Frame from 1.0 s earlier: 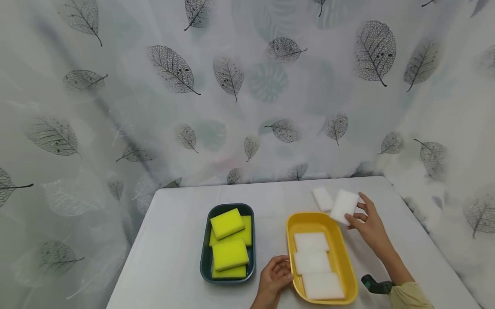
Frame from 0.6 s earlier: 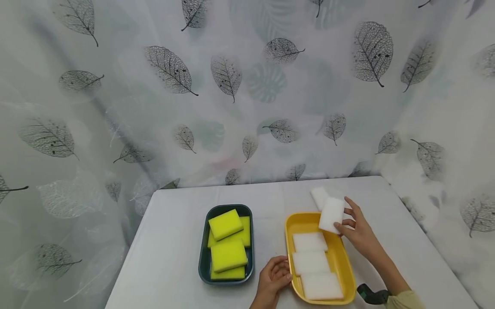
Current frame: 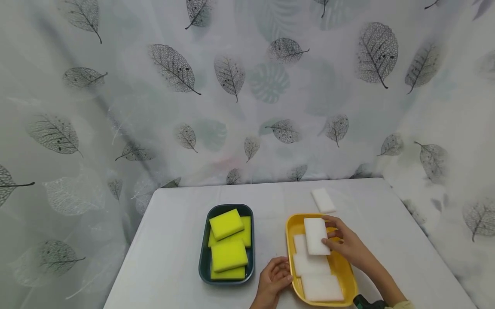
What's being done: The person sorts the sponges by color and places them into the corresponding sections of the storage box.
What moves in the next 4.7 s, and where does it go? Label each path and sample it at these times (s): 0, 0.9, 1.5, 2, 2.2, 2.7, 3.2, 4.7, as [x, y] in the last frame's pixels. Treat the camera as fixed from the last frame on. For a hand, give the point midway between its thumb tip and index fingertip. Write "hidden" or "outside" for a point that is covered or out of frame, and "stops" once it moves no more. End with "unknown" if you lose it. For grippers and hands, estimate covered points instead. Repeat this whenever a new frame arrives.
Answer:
white rectangular sponge: [316, 236] [301, 251] stops
right hand: [323, 229] [307, 243] [307, 243] [313, 240] [316, 233] [332, 210] [332, 202] [336, 211]

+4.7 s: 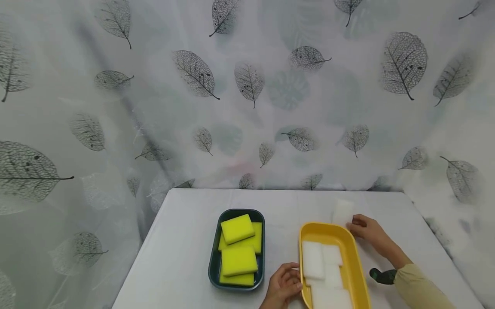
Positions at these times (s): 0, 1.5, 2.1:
white rectangular sponge: [343, 213] [344, 249] hidden
right hand: [352, 223] [356, 251] unknown

